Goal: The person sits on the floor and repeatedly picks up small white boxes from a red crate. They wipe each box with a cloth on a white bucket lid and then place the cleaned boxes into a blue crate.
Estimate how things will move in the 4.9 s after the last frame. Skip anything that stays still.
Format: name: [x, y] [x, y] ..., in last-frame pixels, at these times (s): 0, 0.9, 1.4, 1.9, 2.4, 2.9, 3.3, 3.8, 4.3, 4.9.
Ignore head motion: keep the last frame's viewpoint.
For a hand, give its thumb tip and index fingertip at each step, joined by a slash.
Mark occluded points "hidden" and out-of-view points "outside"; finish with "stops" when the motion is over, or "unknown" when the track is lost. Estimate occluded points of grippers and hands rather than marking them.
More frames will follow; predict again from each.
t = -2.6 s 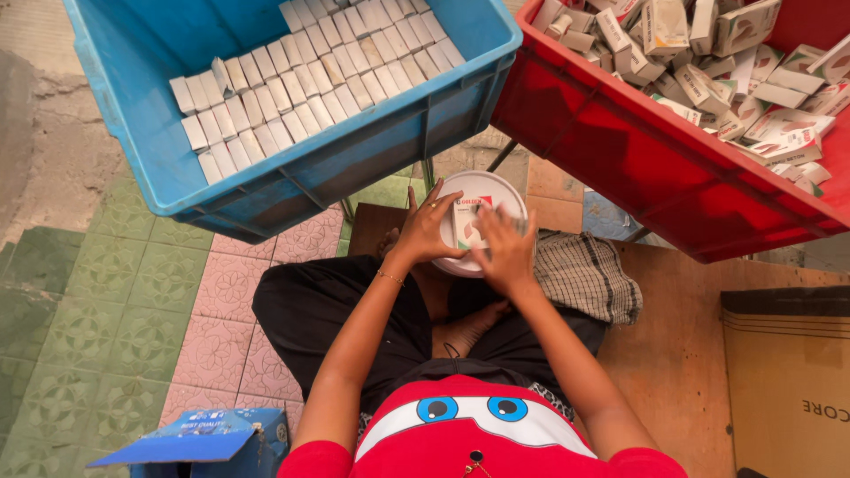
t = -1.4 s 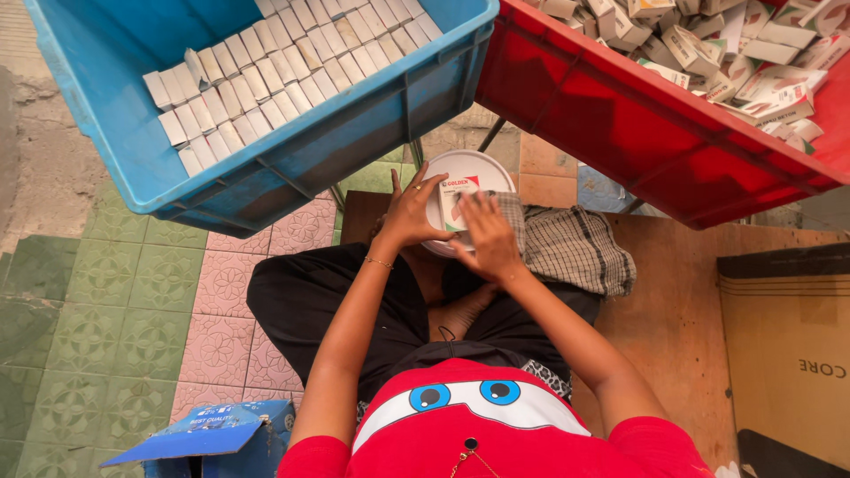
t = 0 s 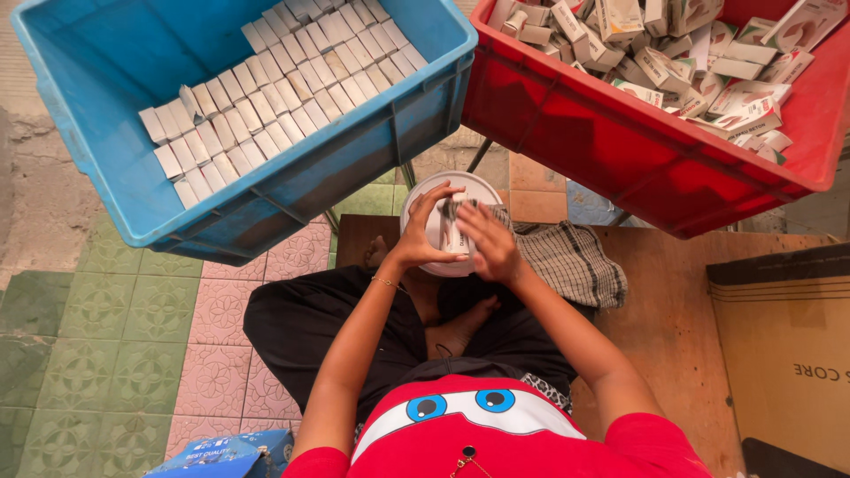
checkered cloth: [560, 260] [557, 257] [552, 255] [552, 260] [546, 255] [554, 255] [551, 257] [546, 251] [544, 252] [550, 257]
left hand: [467, 262]/[456, 189] [442, 258]/[442, 195] [444, 257]/[450, 193] [445, 256]/[448, 194] [460, 245]/[445, 184] [437, 259]/[424, 201] [444, 259]/[434, 197] [442, 252]/[434, 196] stops
right hand: [475, 261]/[454, 222] [459, 234]/[441, 208] [455, 268]/[431, 240] [449, 251]/[435, 216] [458, 270]/[449, 225] [445, 266]/[454, 219] [442, 246]/[439, 218] [418, 262]/[428, 210] [424, 273]/[426, 228] [433, 270]/[429, 229]

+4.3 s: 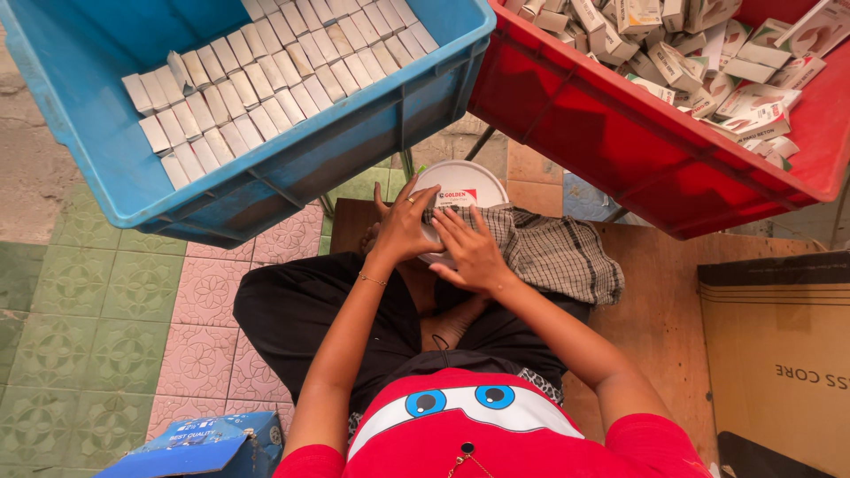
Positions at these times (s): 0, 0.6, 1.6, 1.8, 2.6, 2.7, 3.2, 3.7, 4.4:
small white printed box: [456, 211] [456, 213] [431, 217] [412, 221] [357, 178] [333, 160] outside outside [217, 2]
checkered cloth: [549, 251] [554, 255] [476, 237] stops
left hand: [444, 245]/[439, 190] [443, 248]/[440, 190] [444, 233]/[410, 204] [404, 231]/[376, 208] [348, 195]/[308, 163] [328, 183]/[285, 147] outside outside outside
right hand: [427, 268]/[431, 221] [437, 266]/[435, 223] [438, 243]/[453, 207] [417, 246]/[432, 210] [370, 227]/[383, 168] [355, 205]/[377, 133] outside outside outside/[229, 6]

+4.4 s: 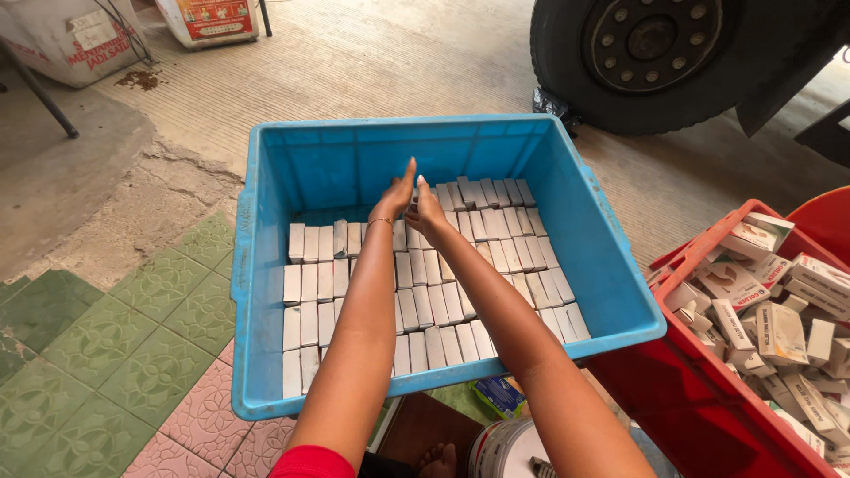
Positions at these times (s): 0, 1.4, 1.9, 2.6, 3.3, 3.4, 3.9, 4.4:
small white printed box: hidden hidden hidden hidden [804, 340] [777, 333] [737, 328] [742, 318]
left hand: [416, 160]/[402, 182] [411, 145]/[405, 170] [410, 144]/[407, 168] [496, 220]/[468, 178] [805, 331]/[788, 303] [787, 340]/[782, 305] [732, 334]/[733, 289] [747, 320]/[723, 275]
right hand: [416, 173]/[415, 197] [407, 250]/[408, 208] [412, 249]/[409, 210] [481, 226]/[480, 217] [808, 357]/[800, 345] [795, 347]/[782, 338] [752, 335]/[744, 339] [756, 325]/[746, 326]

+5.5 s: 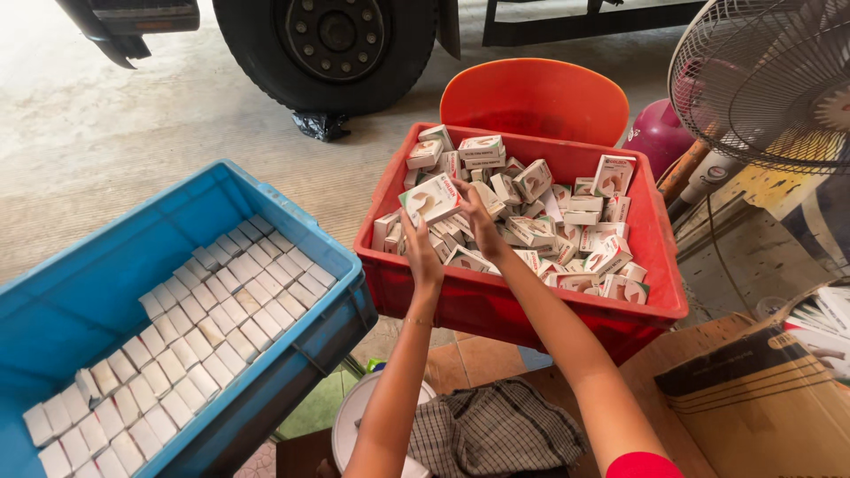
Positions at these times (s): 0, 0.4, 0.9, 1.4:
small white printed box: [432, 200] [367, 314] [362, 431] [358, 435]
left hand: [419, 217]/[402, 209] [376, 357]/[339, 336] outside/[364, 456] outside
right hand: [457, 202]/[447, 178] [377, 320]/[367, 281] [342, 417]/[346, 405] [371, 425]/[364, 402]

